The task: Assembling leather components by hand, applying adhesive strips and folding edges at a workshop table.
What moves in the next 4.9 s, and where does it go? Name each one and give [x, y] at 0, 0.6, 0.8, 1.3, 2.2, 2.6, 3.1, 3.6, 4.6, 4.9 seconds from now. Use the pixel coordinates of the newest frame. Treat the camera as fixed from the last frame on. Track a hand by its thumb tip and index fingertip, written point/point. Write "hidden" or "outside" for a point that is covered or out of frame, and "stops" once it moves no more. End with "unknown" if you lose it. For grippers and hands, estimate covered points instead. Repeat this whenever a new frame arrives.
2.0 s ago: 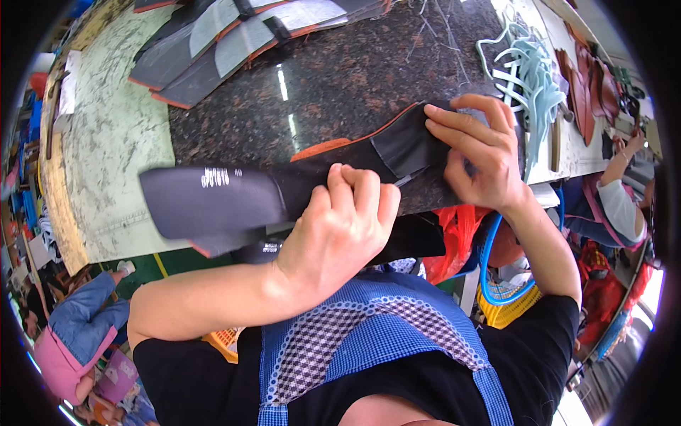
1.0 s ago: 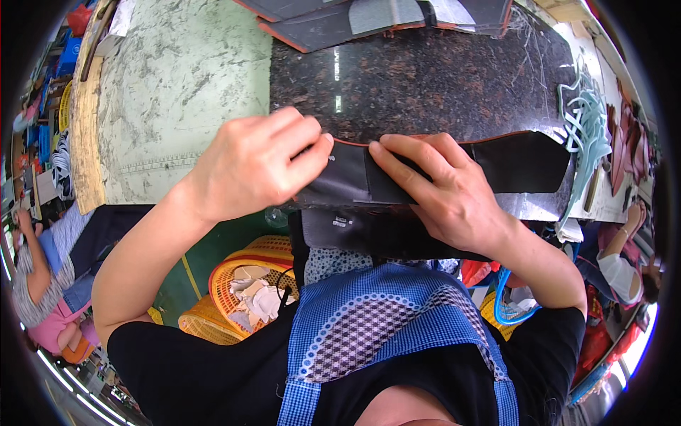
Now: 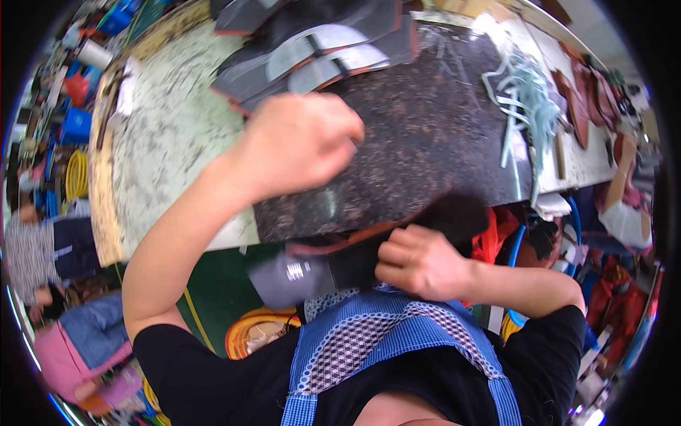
black-lined leather shoe upper: [362, 261] [394, 249] stops
black-lined leather shoe upper: [325, 69] [350, 8] [362, 156] [353, 165] [359, 167] [357, 166] [353, 153] [354, 142] [364, 182] [305, 187]
pale blue foam strip: hidden hidden [514, 58] [410, 130] [369, 169] [371, 165] [357, 162] [343, 166] hidden hidden
left hand: [345, 147]/[347, 135] [298, 13]/[309, 7] [377, 201]/[380, 191] [312, 233]/[323, 209] [342, 252]/[335, 197] [384, 213]/[387, 176] [395, 201]/[399, 154] [415, 194]/[414, 142] [408, 184]/[405, 179] [379, 166]/[378, 163]
right hand: [396, 280]/[392, 272] [484, 76]/[479, 64] [515, 32]/[503, 27] [421, 136]/[424, 157] [380, 163]/[395, 163] [404, 141]/[420, 134] [432, 132]/[441, 127] [446, 135]/[448, 118] [446, 143]/[433, 127] [419, 171]/[410, 156]

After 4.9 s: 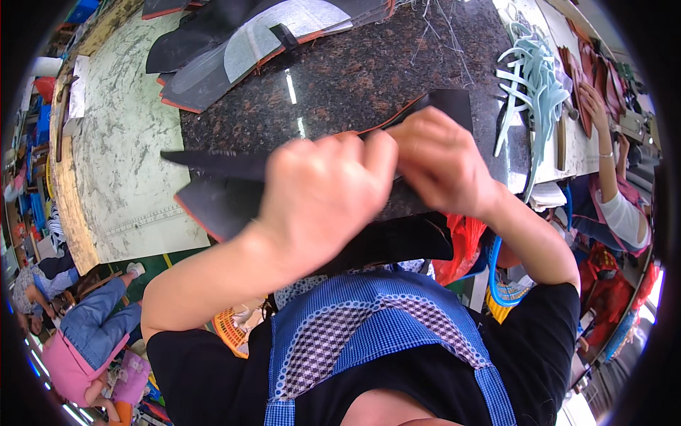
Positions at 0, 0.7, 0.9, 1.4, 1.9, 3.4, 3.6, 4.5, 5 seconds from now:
black-lined leather shoe upper: [261, 183] [308, 178] [307, 181] [316, 175] [332, 173] hidden hidden [414, 240] [414, 240]
black-lined leather shoe upper: [261, 37] [261, 37] [261, 37] [261, 37] [261, 37] [395, 111] [349, 140] [318, 141] [328, 144]
left hand: [348, 158]/[346, 156] [255, 173]/[254, 154] [238, 178]/[247, 159] [206, 204]/[238, 175] [305, 234]/[318, 196] [390, 191]/[378, 183] [331, 222]/[335, 204] [291, 243]/[283, 210] [326, 234]/[338, 185]
right hand: [398, 164]/[387, 147] [313, 178]/[303, 146] [325, 181]/[297, 156] [336, 214]/[286, 190] [380, 200]/[362, 182] unknown

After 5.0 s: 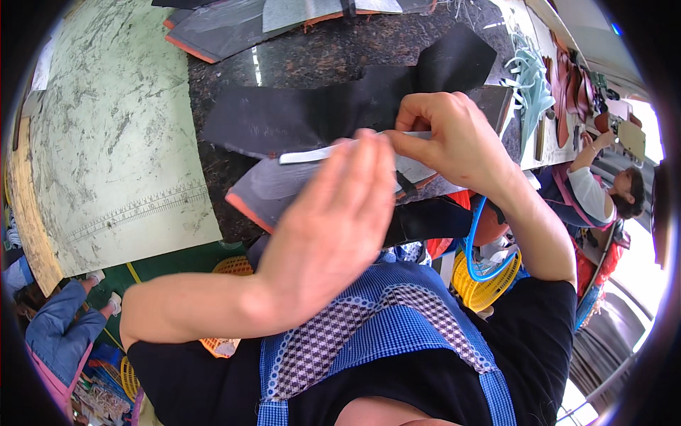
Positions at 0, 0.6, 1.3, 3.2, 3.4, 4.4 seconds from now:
black-lined leather shoe upper: [362, 122] [359, 125] [353, 115] [367, 172] [342, 164] [332, 174]
pale blue foam strip: [340, 150] [365, 135] [340, 141] hidden [298, 159] hidden
left hand: [355, 217]/[378, 164] [379, 196]/[391, 148] [409, 179]/[429, 116] [286, 178]/[310, 146] [283, 196]/[310, 195] [254, 176]/[271, 149]
right hand: [396, 137]/[410, 131] [445, 119]/[449, 124] [446, 103]/[461, 106] [400, 195]/[402, 163] [347, 163]/[346, 143] [368, 196]/[332, 159]

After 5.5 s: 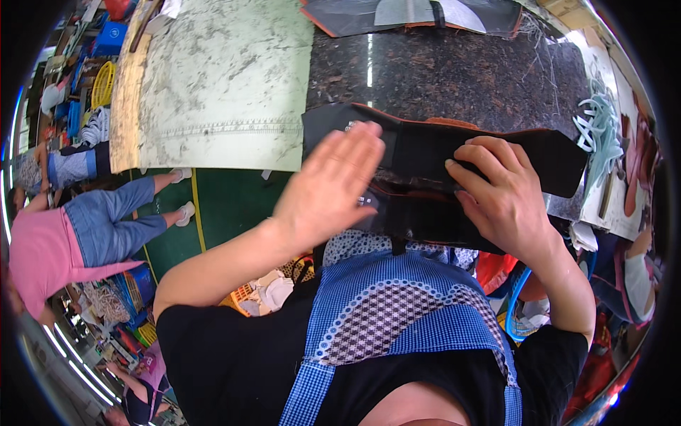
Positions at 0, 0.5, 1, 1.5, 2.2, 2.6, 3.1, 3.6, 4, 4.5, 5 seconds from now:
black-lined leather shoe upper: [420, 152] [434, 155] [447, 218] stops
black-lined leather shoe upper: [415, 16] [415, 16] outside [490, 119] [483, 121] [476, 121] [455, 115] [443, 107] [446, 113] [447, 111] [465, 107]
short pale blue foam strip: hidden hidden hidden hidden [563, 98] [563, 98] [635, 175] [406, 142] [427, 131] [430, 131] [425, 109]
left hand: [365, 213]/[379, 142] [263, 117]/[265, 101] [406, 8]/outside [447, 159]/[464, 156] [443, 167]/[457, 159] [440, 174]/[456, 165] [393, 210]/[404, 169] [388, 219]/[400, 178] [392, 207]/[413, 154] [436, 185]/[460, 147] [424, 166]/[448, 139]
right hand: [468, 192]/[457, 166] [449, 202]/[455, 200] [525, 208]/[524, 190] [614, 132]/[612, 131] [586, 129]/[583, 116] [570, 94]/[573, 95] [631, 130]/[613, 103] [413, 145]/[423, 148] [465, 129]/[471, 131] [475, 121]/[483, 117] [585, 135]/[581, 119]

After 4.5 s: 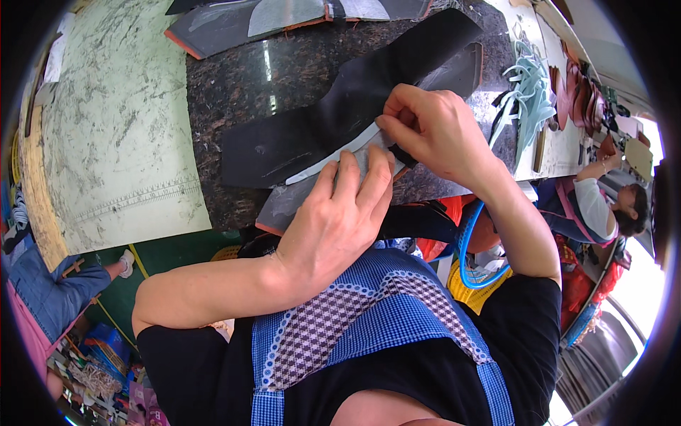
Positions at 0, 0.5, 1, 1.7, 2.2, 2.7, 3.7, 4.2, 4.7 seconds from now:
black-lined leather shoe upper: [351, 128] [361, 119] [341, 115] [334, 119] [341, 116] [345, 101] [342, 152] [347, 156] [326, 163]
short pale blue foam strip: [335, 157] [325, 140] [316, 136] [316, 136] [316, 136] [316, 136] hidden hidden hidden
short pale blue foam strip: hidden hidden [406, 123] [389, 118] [392, 113] hidden hidden hidden hidden
left hand: [354, 202]/[372, 158] [337, 188]/[358, 154] [358, 194]/[374, 159] [356, 185]/[369, 154] [379, 172]/[391, 133] [418, 145]/[413, 95] [371, 165]/[375, 167] [295, 158]/[319, 146] [237, 172]/[255, 152]
right hand: [385, 123]/[394, 116] [512, 103]/[507, 88] [396, 127]/[397, 124] [412, 120]/[419, 118] [423, 101]/[430, 102] [427, 136]/[426, 99] [456, 142]/[444, 114] [390, 186]/[368, 153] [354, 182]/[312, 146]

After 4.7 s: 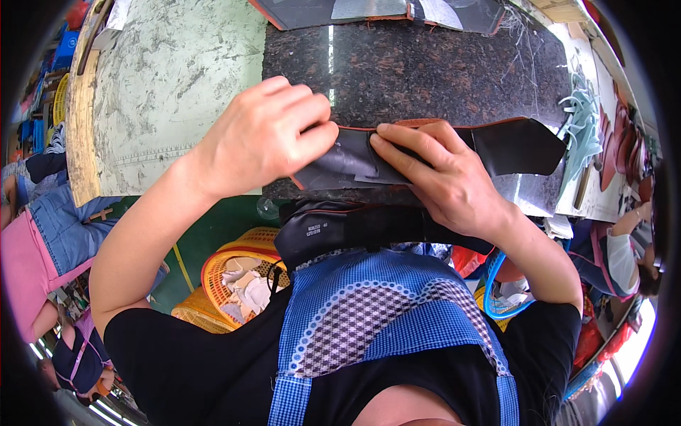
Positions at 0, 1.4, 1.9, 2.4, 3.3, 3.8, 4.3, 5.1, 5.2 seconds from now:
black-lined leather shoe upper: [388, 154] [380, 236] [415, 229] stops
black-lined leather shoe upper: [378, 11] outside [419, 90] [417, 122] [405, 124] [395, 127] [389, 118] [408, 112] [424, 116]
pale blue foam strip: hidden hidden [576, 154] [581, 167] [393, 152] [409, 136] [406, 122] [427, 119] [442, 118]
left hand: [301, 144]/[323, 128] [383, 11]/outside [412, 139]/[420, 135] [387, 199]/[421, 188] [346, 225]/[358, 191] [402, 206]/[420, 154] [407, 176]/[420, 143] [421, 103]/[408, 74] [425, 112]/[423, 98]
right hand: [411, 179]/[380, 134] [425, 259]/[417, 233] [585, 149]/[586, 136] [629, 193]/[623, 163] [371, 157]/[404, 149] [457, 125]/[475, 119] [487, 121]/[491, 124] [485, 144]/[490, 111] [500, 132]/[496, 110]

